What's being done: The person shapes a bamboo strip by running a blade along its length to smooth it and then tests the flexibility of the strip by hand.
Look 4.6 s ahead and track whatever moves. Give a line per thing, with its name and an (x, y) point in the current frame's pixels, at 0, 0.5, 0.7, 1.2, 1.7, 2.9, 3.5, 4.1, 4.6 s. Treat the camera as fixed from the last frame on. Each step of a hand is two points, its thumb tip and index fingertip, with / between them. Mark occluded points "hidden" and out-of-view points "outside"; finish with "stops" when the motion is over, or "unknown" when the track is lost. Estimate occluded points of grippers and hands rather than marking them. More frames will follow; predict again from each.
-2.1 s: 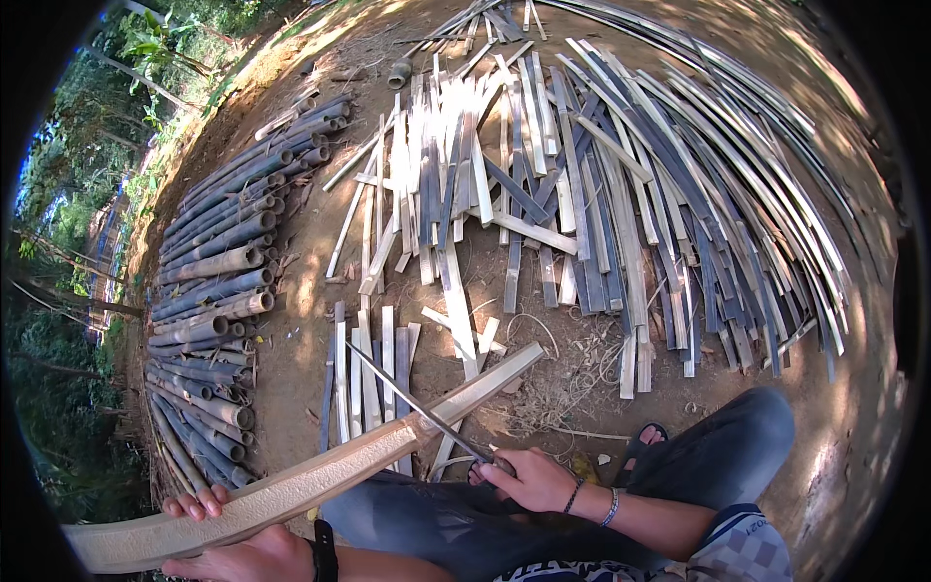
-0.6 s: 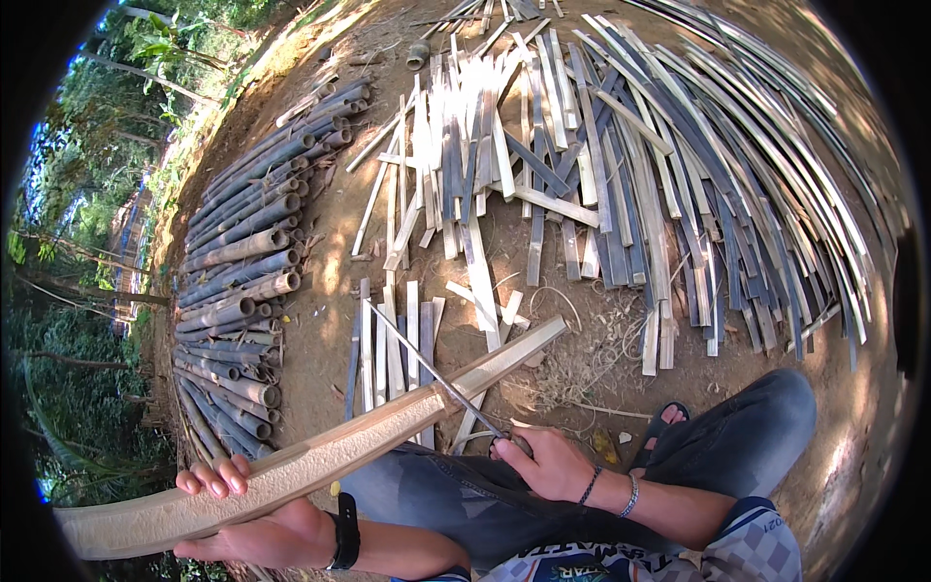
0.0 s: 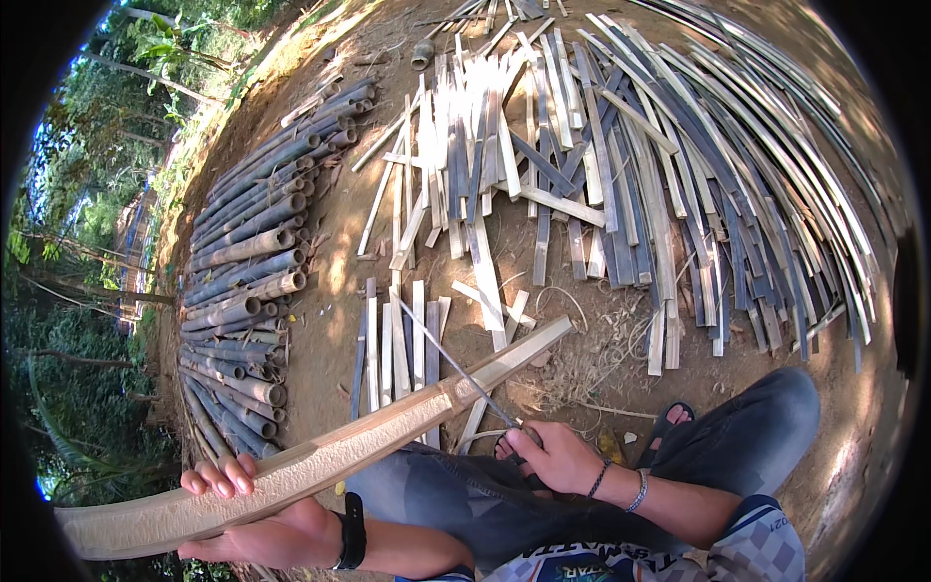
long pale bamboo strip: (342, 451) (348, 445) (346, 445) (348, 437) (346, 435) (351, 431) (351, 428) (355, 414) (360, 413)
long dark-bladed knife: (464, 374) (484, 364) (476, 366) (506, 351) (536, 357) (498, 366) (530, 358) (493, 364) (536, 357)
left hand: (179, 543)/(203, 490) (179, 538)/(204, 486) (179, 537)/(204, 487) (180, 525)/(201, 472) (179, 523)/(199, 472) (176, 517)/(198, 469) (179, 511)/(199, 460) (191, 484)/(213, 443) (192, 479)/(214, 439)
right hand: (511, 432)/(521, 448) (521, 415)/(532, 433) (519, 417)/(534, 437) (534, 400)/(549, 418) (545, 397)/(557, 416) (520, 420)/(528, 431) (539, 405)/(548, 423) (528, 412)/(541, 419) (548, 394)/(562, 411)

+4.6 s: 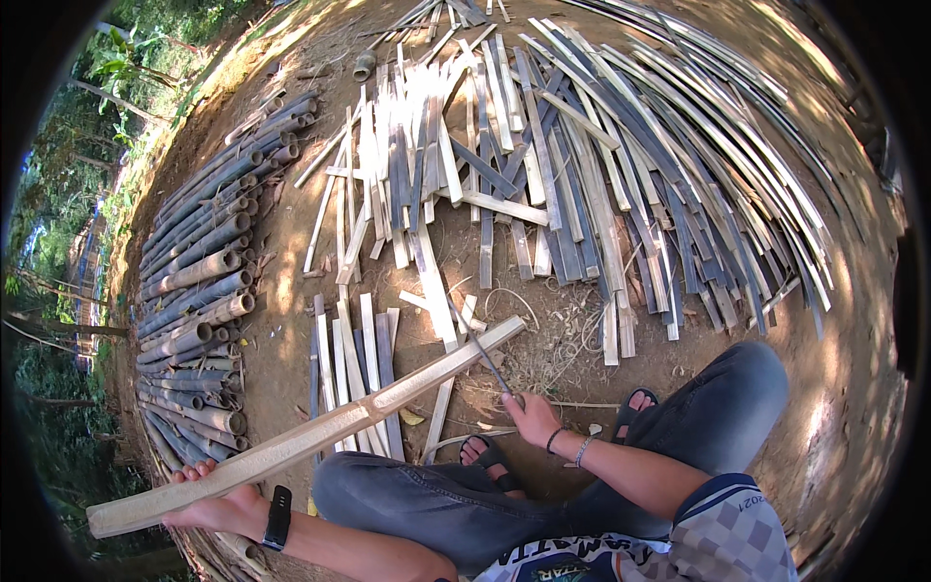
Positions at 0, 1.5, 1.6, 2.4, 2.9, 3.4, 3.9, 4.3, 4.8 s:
long pale bamboo strip: (319, 434) (314, 436) (315, 436) (313, 437) (314, 434) (299, 442) (296, 451) (301, 453) (305, 444)
long dark-bladed knife: (489, 361) (503, 354) (485, 354) (504, 359) (480, 366) (464, 354) (455, 360) (423, 371) (434, 359)
left hand: (164, 519)/(179, 474) (164, 520)/(180, 479) (166, 521)/(180, 478) (165, 520)/(182, 480) (166, 520)/(181, 478) (155, 530)/(171, 482) (155, 550)/(171, 495) (157, 558)/(169, 500) (155, 550)/(170, 493)
right hand: (505, 396)/(521, 411) (507, 384)/(519, 403) (501, 391)/(518, 407) (509, 389)/(519, 408) (494, 414)/(507, 427) (482, 398)/(499, 413) (478, 401)/(495, 415) (469, 417)/(485, 429) (473, 408)/(487, 420)

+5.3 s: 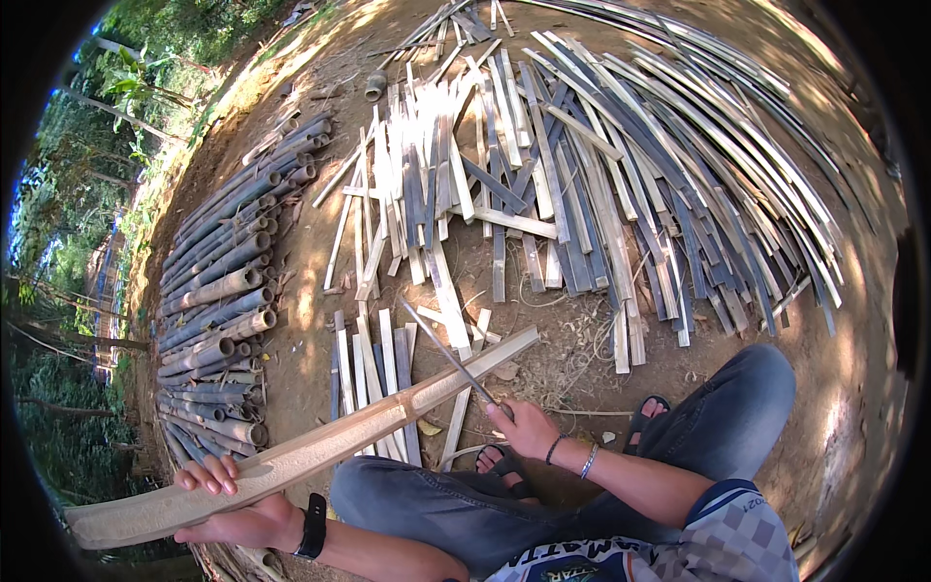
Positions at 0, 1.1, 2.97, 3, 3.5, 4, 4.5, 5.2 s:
long dark-bladed knife: (460, 367) (500, 352) (544, 363) (537, 355) (548, 362) (537, 373) (413, 401) (415, 398)
right hand: (489, 408)/(508, 423) (515, 384)/(529, 405) (540, 382)/(557, 397) (544, 380)/(561, 396) (549, 388)/(561, 408) (536, 401)/(543, 429) (461, 459)/(479, 461) (456, 453)/(468, 459)

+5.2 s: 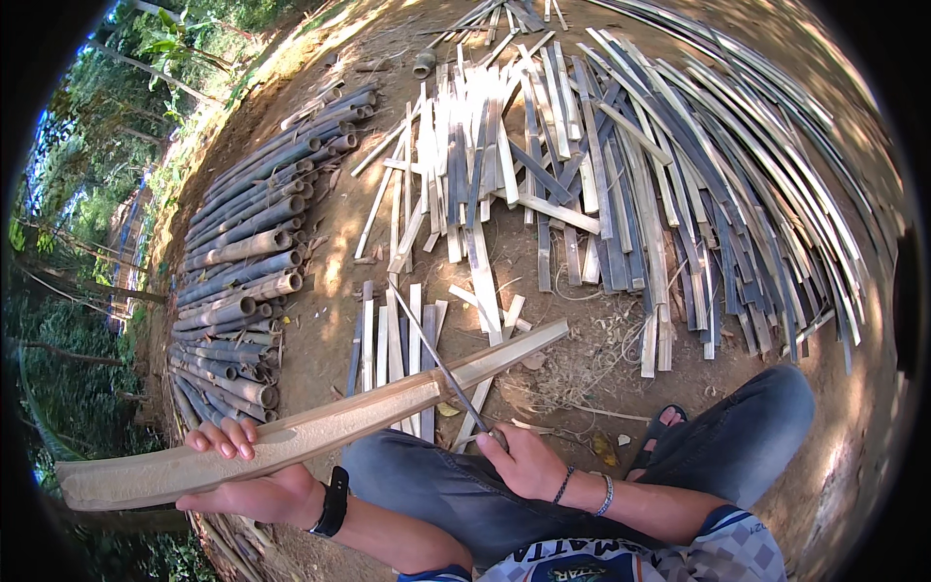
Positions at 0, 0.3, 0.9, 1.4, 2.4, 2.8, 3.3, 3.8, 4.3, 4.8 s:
long pale bamboo strip: (333, 425) (336, 423) (344, 423) (346, 423) stops
long dark-bladed knife: (447, 374) (448, 368) (444, 367) (470, 361) (503, 355) (504, 346) (494, 359) (512, 343) (525, 348) (519, 343)
right hand: (483, 436)/(492, 443) (492, 430)/(504, 440) (487, 425)/(503, 439) (495, 416)/(506, 435) (516, 391)/(528, 415) (518, 391)/(531, 415) (514, 398)/(526, 421) (526, 388)/(537, 408) (530, 385)/(541, 415) (534, 382)/(545, 407)

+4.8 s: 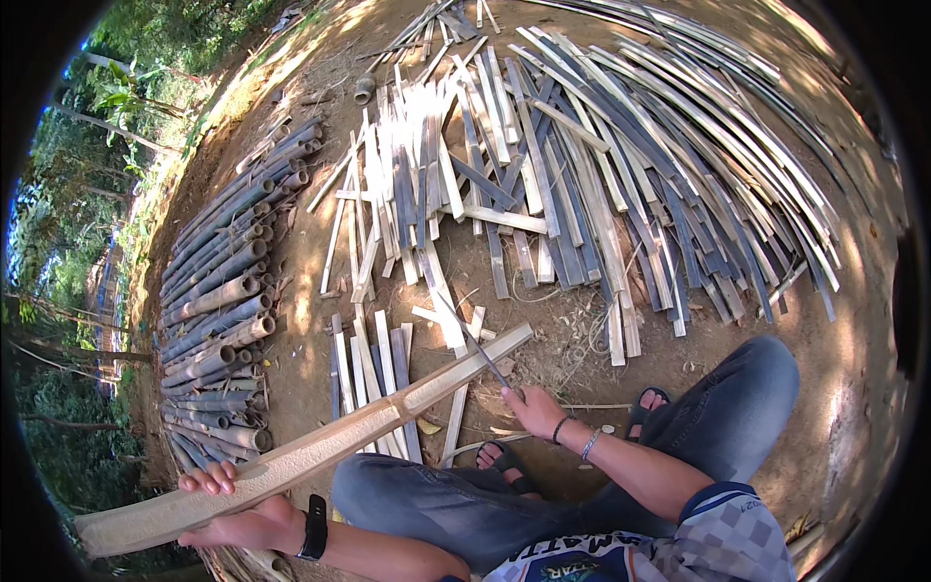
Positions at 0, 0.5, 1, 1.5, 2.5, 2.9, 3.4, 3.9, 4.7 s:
long dark-bladed knife: (483, 354) (513, 344) (493, 358) (455, 379) (456, 381) (458, 382) (448, 370) (473, 364) (466, 365)
right hand: (503, 389)/(520, 411) (521, 377)/(539, 394) (507, 392)/(525, 413) (477, 429)/(487, 441) (479, 421)/(494, 440) (478, 421)/(492, 438) (479, 413)/(496, 429) (488, 404)/(505, 426) (490, 403)/(515, 423)

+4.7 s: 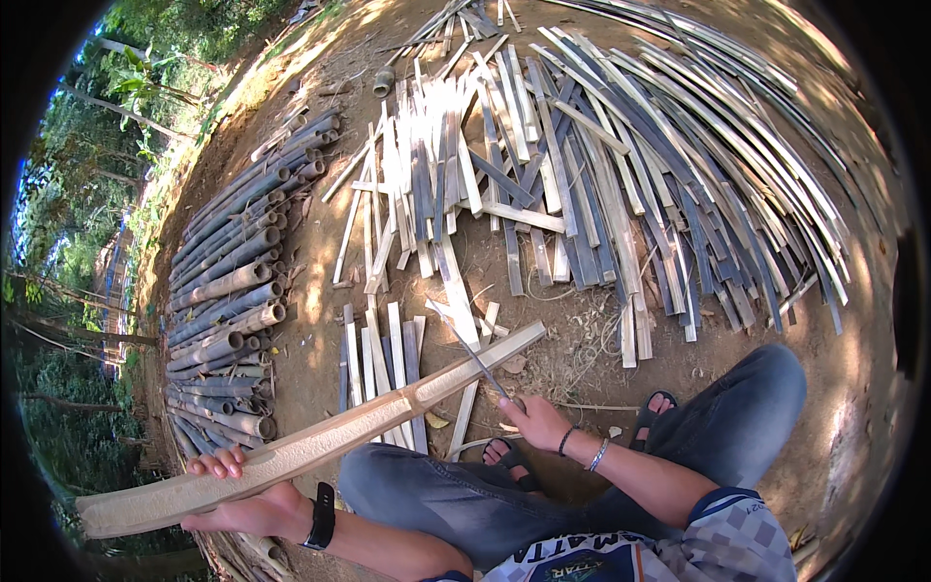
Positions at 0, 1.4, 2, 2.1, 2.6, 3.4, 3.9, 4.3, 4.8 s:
long pale bamboo strip: (329, 438) (336, 439) (339, 445) (338, 453) (334, 450) (343, 440) stops
long dark-bladed knife: (479, 362) (443, 384) (466, 380) (448, 387) (421, 403) (472, 386) (459, 385) (476, 377) (474, 374)
left hand: (183, 522)/(201, 470) (185, 527)/(202, 476) (185, 535)/(204, 485) (186, 543)/(203, 496) (188, 535)/(205, 491) (185, 525)/(207, 486) (190, 518)/(209, 484) stops
right hand: (501, 401)/(524, 422) (481, 437)/(494, 441) (487, 434)/(497, 439) (480, 447)/(493, 449) (468, 458)/(485, 459) (492, 427)/(502, 441) (491, 428)/(506, 437) (501, 415)/(518, 428) (506, 410)/(517, 423)

